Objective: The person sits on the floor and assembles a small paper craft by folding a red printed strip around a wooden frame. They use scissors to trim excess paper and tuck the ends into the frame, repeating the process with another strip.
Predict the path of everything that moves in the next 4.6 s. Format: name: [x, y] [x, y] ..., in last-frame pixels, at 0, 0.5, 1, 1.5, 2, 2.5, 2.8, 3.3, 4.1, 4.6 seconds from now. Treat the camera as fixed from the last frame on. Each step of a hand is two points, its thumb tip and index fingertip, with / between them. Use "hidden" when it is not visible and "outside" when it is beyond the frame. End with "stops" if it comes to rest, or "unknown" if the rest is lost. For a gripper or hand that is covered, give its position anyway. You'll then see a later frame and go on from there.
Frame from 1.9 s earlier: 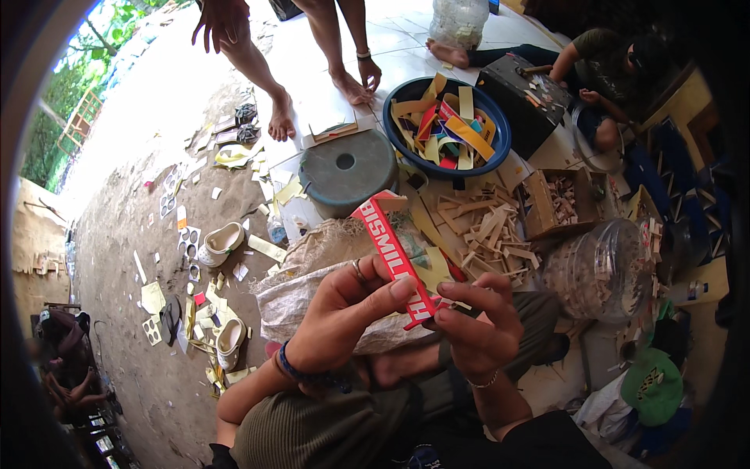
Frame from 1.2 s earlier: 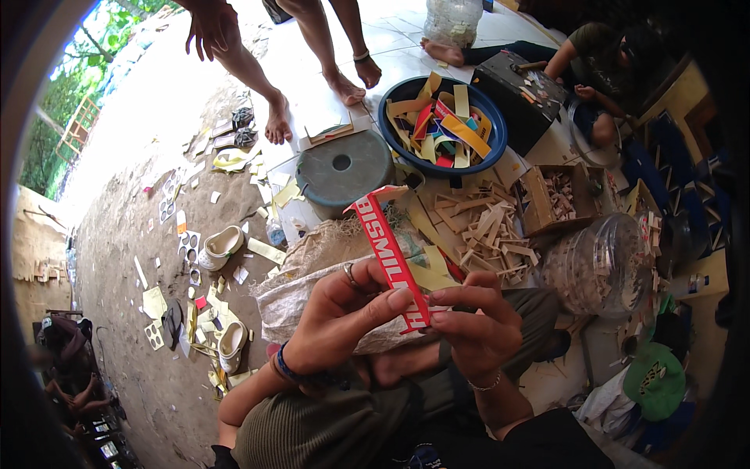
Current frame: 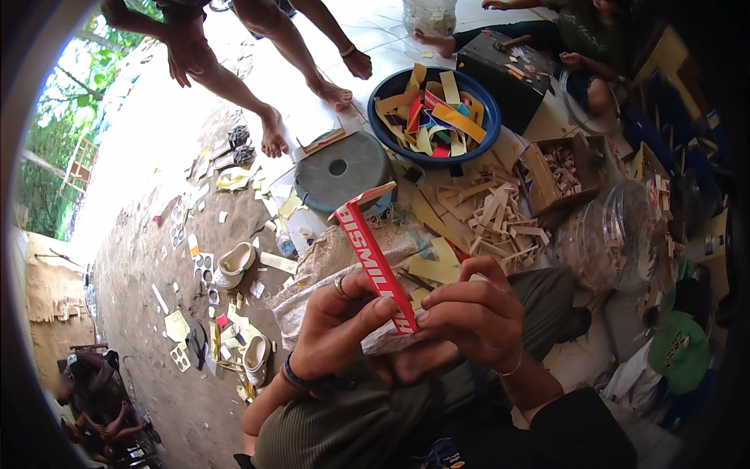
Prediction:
wooden frame with red printed strip: [375, 265] [370, 271] [381, 267] [382, 265] [382, 268] [396, 253] [385, 259] [381, 265] [366, 254] [338, 248]
left hand: [386, 304]/[398, 292] [385, 309]/[395, 306] [389, 306]/[399, 302] [393, 303]/[401, 303] [390, 307]/[403, 300] [407, 309]/[401, 252] [391, 300]/[388, 272] [386, 272]/[384, 263] [367, 256]/[366, 253] [336, 251]/[322, 227]
right hand: [420, 333]/[423, 315] [413, 338]/[426, 319] [429, 344]/[416, 327] [425, 340]/[434, 310] [430, 348]/[422, 325] [418, 329]/[432, 306] [417, 334]/[421, 310] [416, 313]/[425, 295] [428, 281]/[419, 264] [445, 297]/[452, 289]

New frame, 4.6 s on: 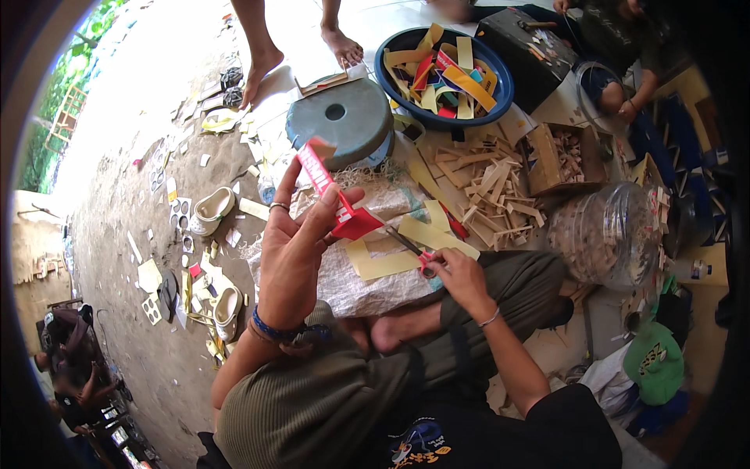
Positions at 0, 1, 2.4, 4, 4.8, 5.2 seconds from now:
wooden frame with red printed strip: [330, 193] [373, 189] [383, 201] [389, 198] [373, 182] [383, 176]
pink-handled scissors: [420, 254] [462, 270] [408, 287] [410, 292] [431, 255] [441, 261]
left hand: [329, 195]/[314, 170] [394, 258]/[391, 214] [374, 274]/[368, 230] [375, 275]/[367, 259] [370, 259]/[361, 237] [373, 251]/[360, 195]
right hand: [432, 264]/[440, 256] [439, 300]/[452, 272] [412, 323]/[441, 290] [413, 326]/[442, 297] [428, 266]/[446, 252] [423, 274]/[426, 266]

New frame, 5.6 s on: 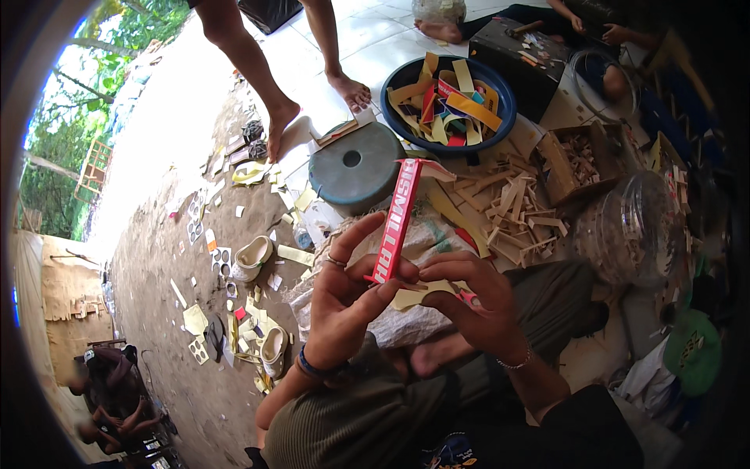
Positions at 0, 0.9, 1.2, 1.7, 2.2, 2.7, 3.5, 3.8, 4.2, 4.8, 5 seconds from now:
wooden frame with red printed strip: [396, 223] [372, 251] [377, 257] [385, 268] [391, 276] [392, 266] [396, 276] [393, 279] [376, 294] [395, 271] [400, 264]
left hand: [392, 288]/[374, 218] [370, 261]/[385, 245] [383, 279]/[390, 257] [393, 298]/[397, 274] [396, 306]/[401, 284] [397, 292]/[401, 268] [394, 297]/[406, 281] [396, 304]/[402, 284] [399, 338]/[396, 302] [412, 311]/[405, 281] [418, 303]/[410, 279]
right hand: [427, 300]/[431, 273] [417, 345]/[426, 293] [417, 346]/[425, 302] [430, 350]/[435, 316] [428, 361]/[439, 337] [425, 347]/[435, 313] [427, 356]/[434, 333] [427, 361]/[433, 324] [436, 359]/[439, 333] [436, 346]/[443, 327] [439, 337]/[443, 319]

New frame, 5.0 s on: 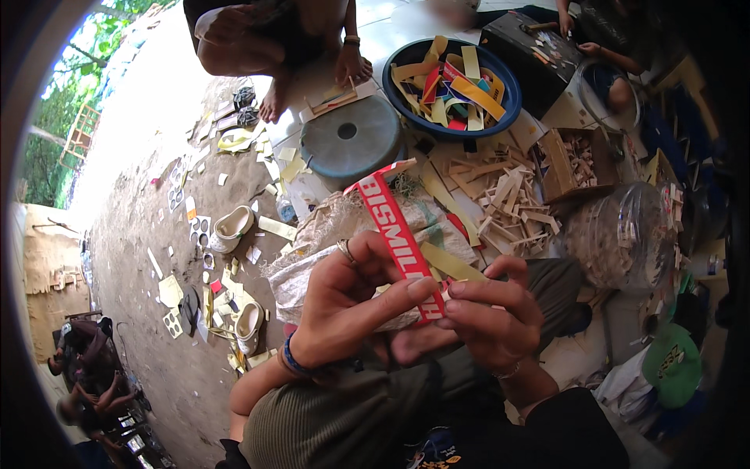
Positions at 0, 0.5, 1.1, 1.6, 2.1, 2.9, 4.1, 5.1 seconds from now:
wooden frame with red printed strip: [401, 244] [409, 233] [418, 232] [420, 237] [415, 231] [426, 272] [455, 275] [436, 273]
left hand: [418, 289]/[411, 261] [429, 271]/[419, 250] [432, 285]/[429, 254] [431, 290]/[432, 254] [417, 260]/[425, 241] [424, 289]/[440, 256] [429, 295]/[456, 264] [427, 291]/[450, 255]
right hand: [435, 327]/[444, 308] [442, 307]/[465, 282] [447, 315]/[474, 297] [441, 330]/[461, 306] [455, 296]/[466, 262] [472, 252]/[457, 247] [461, 283]/[468, 258] [464, 282]/[463, 248]

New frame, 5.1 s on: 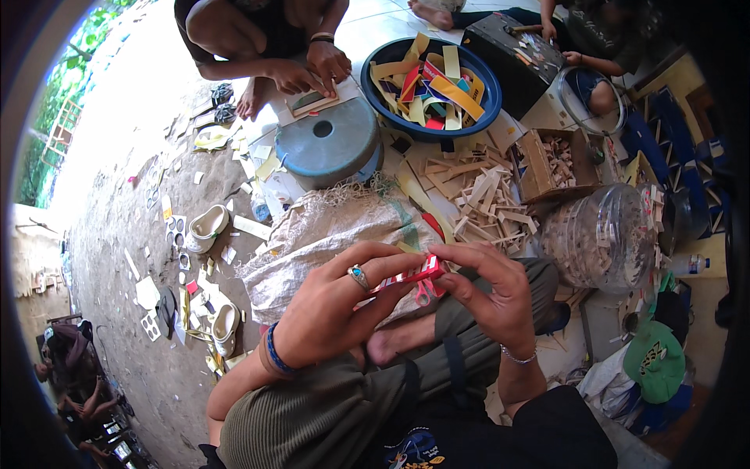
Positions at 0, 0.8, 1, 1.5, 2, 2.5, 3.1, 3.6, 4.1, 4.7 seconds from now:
wooden frame with red printed strip: [410, 274] [366, 265] [358, 261] [353, 255] [370, 241] [385, 265] [374, 255] [376, 258] stops
pink-handled scissors: [427, 288] [427, 288] [427, 288] [433, 294] [458, 332] [432, 344] [439, 348] [436, 350] stops
left hand: [401, 293]/[425, 257] [360, 251]/[352, 205] [349, 241]/[339, 196] [336, 232]/[331, 196] [354, 261]/[353, 241] [375, 299]/[362, 269] [366, 290]/[354, 264] stops
right hand: [440, 283]/[438, 249] [459, 260]/[462, 257] [439, 263]/[444, 260] [432, 303]/[439, 299] [437, 363]/[440, 349] [420, 404]/[410, 365] [441, 414]/[441, 381] [444, 416]/[447, 392] [448, 419]/[451, 396] [445, 415]/[455, 394]

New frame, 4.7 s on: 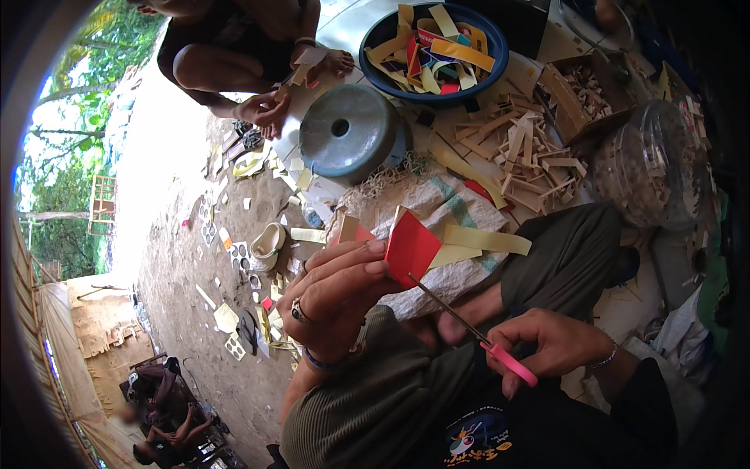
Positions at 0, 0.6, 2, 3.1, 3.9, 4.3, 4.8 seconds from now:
wooden frame with red printed strip: [403, 247] [407, 250] [387, 245] [436, 254] [439, 254] [439, 257] [441, 260]
pink-handled scissors: [478, 337] [472, 336] [484, 343] hidden [428, 299] stops
left hand: [401, 281]/[376, 261] [400, 284]/[369, 259] [383, 283]/[366, 266] [420, 269]/[411, 248] [429, 273]/[425, 255] [426, 278]/[422, 264] [434, 280]/[426, 261]
right hand: [502, 396]/[512, 372] [493, 396]/[493, 374] [510, 403]/[500, 388] [453, 277]/[454, 246] [450, 277]/[442, 272] [447, 280]/[445, 270] [449, 283]/[441, 284]

